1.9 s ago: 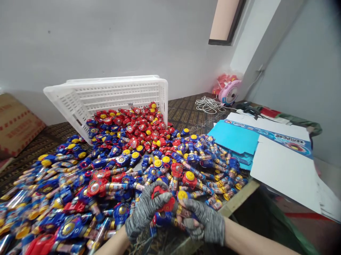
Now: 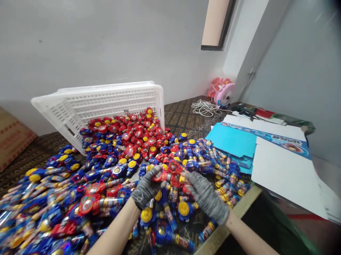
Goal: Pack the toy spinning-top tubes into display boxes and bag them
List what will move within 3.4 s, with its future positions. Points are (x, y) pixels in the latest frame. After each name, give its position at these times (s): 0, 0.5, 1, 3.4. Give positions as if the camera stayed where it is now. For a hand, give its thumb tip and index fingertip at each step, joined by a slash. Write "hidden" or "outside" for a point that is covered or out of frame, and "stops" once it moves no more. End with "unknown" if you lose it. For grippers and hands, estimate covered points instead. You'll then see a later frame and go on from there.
red spinning-top toy tube: (172, 174) (167, 202) (176, 165) outside
left hand: (161, 169)/(159, 168) (164, 194)/(162, 193) (152, 162)/(155, 157) outside
right hand: (190, 185)/(183, 175) (176, 205)/(176, 205) (186, 172)/(182, 170) outside

